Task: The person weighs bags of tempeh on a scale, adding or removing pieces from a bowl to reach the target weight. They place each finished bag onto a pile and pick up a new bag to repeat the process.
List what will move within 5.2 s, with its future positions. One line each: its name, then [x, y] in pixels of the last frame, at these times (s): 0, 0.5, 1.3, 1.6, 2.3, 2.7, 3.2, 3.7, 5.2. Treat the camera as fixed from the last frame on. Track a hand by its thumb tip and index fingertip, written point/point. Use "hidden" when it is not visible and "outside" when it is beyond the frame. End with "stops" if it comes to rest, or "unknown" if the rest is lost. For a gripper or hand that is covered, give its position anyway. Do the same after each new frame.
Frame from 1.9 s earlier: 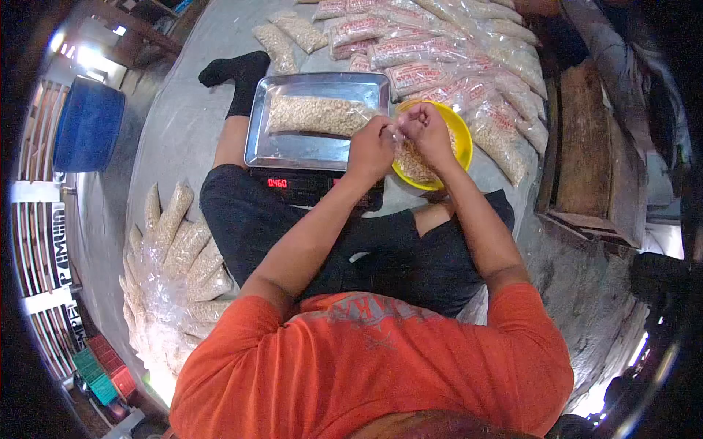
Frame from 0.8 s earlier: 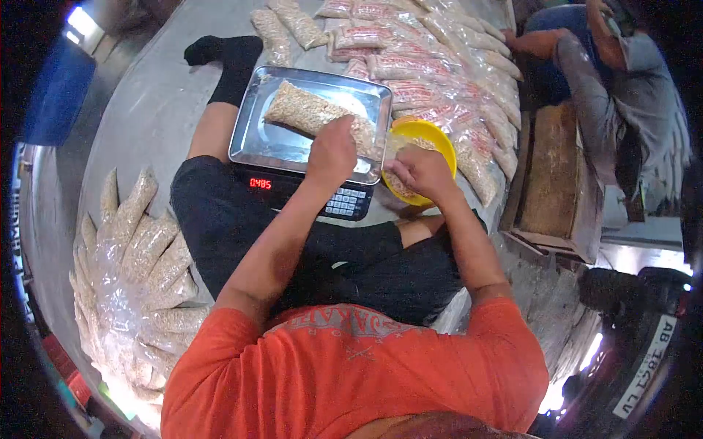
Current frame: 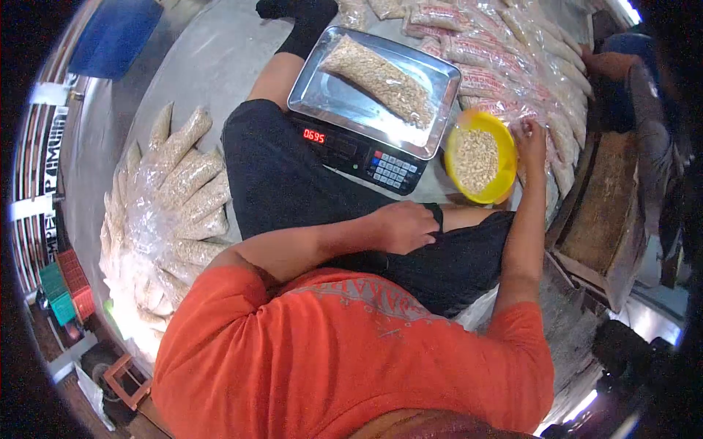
clear plastic bag of soybeans: [379, 80] [379, 80] [309, 56] [165, 80] [175, 125] [175, 125] [175, 125] [175, 125] hidden
clear plastic bag of soybeans: [524, 159] [536, 170] [528, 142] [387, 70] [390, 78] [390, 78] [390, 76] [385, 71] [385, 77]
left hand: [430, 240]/[433, 228] [433, 224]/[438, 213] [266, 26]/[258, 20] [128, 38]/[122, 29] [285, 148]/[260, 130] [459, 157]/[452, 140] [445, 132]/[448, 126] [422, 107]/[424, 98] [413, 167]/[422, 154]
right hand: [515, 126]/[527, 118] [554, 133]/[558, 134] [613, 85]/[606, 68] [482, 87]/[472, 96] [472, 146]/[481, 140] [461, 148]/[465, 142] [471, 143]/[477, 131] [424, 130]/[425, 115] [525, 40]/[532, 36]

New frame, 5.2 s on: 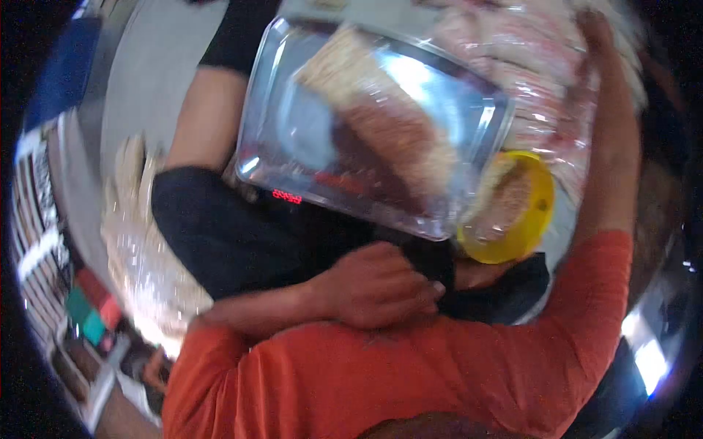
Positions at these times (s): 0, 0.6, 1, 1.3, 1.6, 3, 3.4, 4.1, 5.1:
clear plastic bag of soybeans: [379, 115] [370, 101] [234, 81] [72, 168] [106, 211] hidden hidden hidden hidden
clear plastic bag of soybeans: hidden [668, 163] [586, 313] [389, 99] [411, 105] [411, 103] [404, 99] [409, 101] [411, 112]
left hand: [415, 303]/[429, 289] [447, 227]/[460, 212] [82, 194]/[72, 172] unknown

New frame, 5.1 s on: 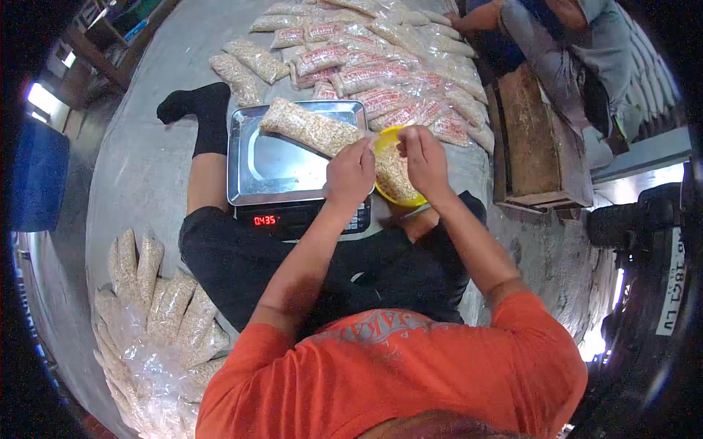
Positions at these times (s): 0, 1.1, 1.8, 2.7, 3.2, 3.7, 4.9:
clear plastic bag of soybeans: [314, 128] [316, 132] [311, 128] [316, 132] [320, 134] [320, 134] [138, 295]
left hand: [367, 148]/[366, 138] [393, 246]/[375, 261] [357, 158]/[355, 142] [362, 174]/[362, 159] [399, 248]/[393, 242] [394, 200]/[389, 177] [134, 309]/[132, 308]
right hand: [405, 132]/[398, 139] [402, 157]/[408, 149] [377, 150]/[376, 148] [407, 157]/[411, 152] [412, 143]/[412, 140] [406, 156]/[409, 149] [417, 87]/[422, 92]

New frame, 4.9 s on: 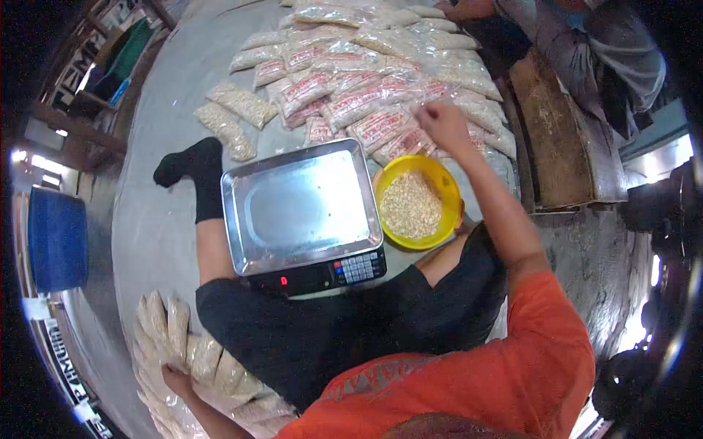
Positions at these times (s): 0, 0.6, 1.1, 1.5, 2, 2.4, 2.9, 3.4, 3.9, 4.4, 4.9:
clear plastic bag of soybeans: [479, 112] [475, 76] [489, 133] [292, 195] [301, 195] [301, 195] [288, 207] [113, 315] [158, 312] hidden hidden
clear plastic bag of soybeans: hidden hidden hidden hidden hidden hidden hidden [504, 121] [477, 80] [510, 93] [290, 190]
left hand: [171, 361]/[169, 360] [184, 278]/[185, 282] [211, 258]/[198, 258] [209, 274]/[200, 274] [300, 328]/[262, 309] [437, 231]/[419, 207] [285, 223]/[271, 213] [90, 316]/[79, 317] [169, 324]/[162, 320] [220, 253]/[198, 240] [213, 260]/[198, 249]
right hand: [415, 110]/[423, 112] [435, 44]/[442, 47] [476, 10]/[470, 21] [385, 166]/[387, 174] [414, 195]/[418, 183] [418, 182]/[420, 175] [404, 180]/[400, 177] [453, 120]/[454, 119] [428, 67]/[432, 62] [532, 29]/[529, 35] [380, 159]/[377, 162]

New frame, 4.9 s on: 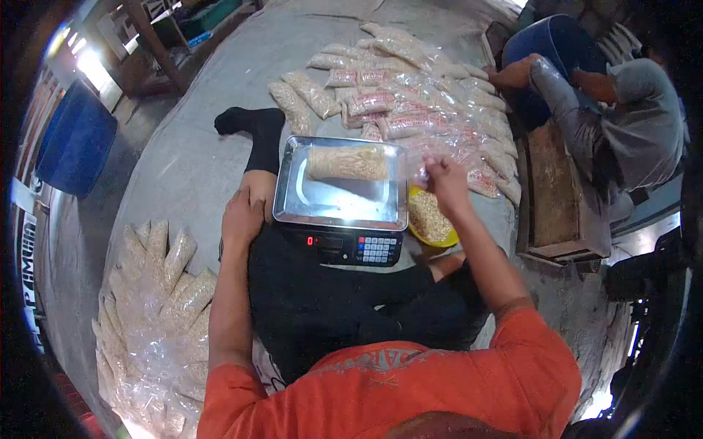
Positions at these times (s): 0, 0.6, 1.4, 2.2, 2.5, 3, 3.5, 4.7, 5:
clear plastic bag of soybeans: [348, 164] [354, 171] [358, 171] [352, 167] [348, 165] [353, 169] [354, 173] [359, 173] [350, 166]
left hand: [259, 197]/[246, 185] [285, 257]/[253, 240] [428, 201]/[421, 200] [409, 198]/[409, 194] [378, 186]/[382, 176] [372, 175]/[369, 171] [252, 231]/[233, 226] [418, 211]/[416, 207] [401, 192]/[400, 182]
right hand: [429, 154]/[425, 158] [440, 196]/[443, 191] [421, 192]/[415, 187] [396, 202]/[396, 188] [390, 202]/[394, 196] [448, 192]/[452, 201] [446, 195]/[448, 197] [417, 221]/[412, 203] [393, 209]/[392, 191]

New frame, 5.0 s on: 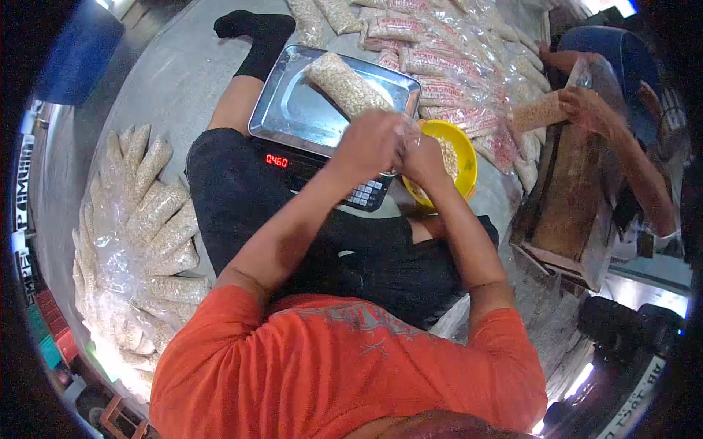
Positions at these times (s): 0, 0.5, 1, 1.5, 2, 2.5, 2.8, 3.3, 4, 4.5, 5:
clear plastic bag of soybeans: [349, 89] [346, 92] [353, 99] [353, 99] [353, 99] [265, 74] [82, 155] [130, 165] hidden hidden hidden
clear plastic bag of soybeans: [538, 113] [538, 113] [538, 113] [538, 113] [538, 113] [538, 113] [538, 113] [538, 113] [538, 113] [538, 113] [329, 117]
left hand: [397, 133]/[400, 119] [367, 112]/[375, 100] [228, 121]/[215, 110] [242, 137]/[218, 125] [409, 171]/[435, 157] [153, 57]/[150, 54] [52, 128]/[46, 127] [125, 183]/[116, 178] [375, 278]/[376, 251] [462, 137]/[448, 115] [420, 125]/[416, 121]
right hand: [387, 149]/[391, 128] [406, 155]/[421, 155] [456, 149]/[462, 152] [450, 157]/[464, 161] [444, 150]/[453, 144] [441, 151]/[446, 146] [454, 158]/[465, 164] [471, 153]/[472, 153] [449, 150]/[456, 147] [433, 128]/[435, 122] [434, 134]/[434, 120]

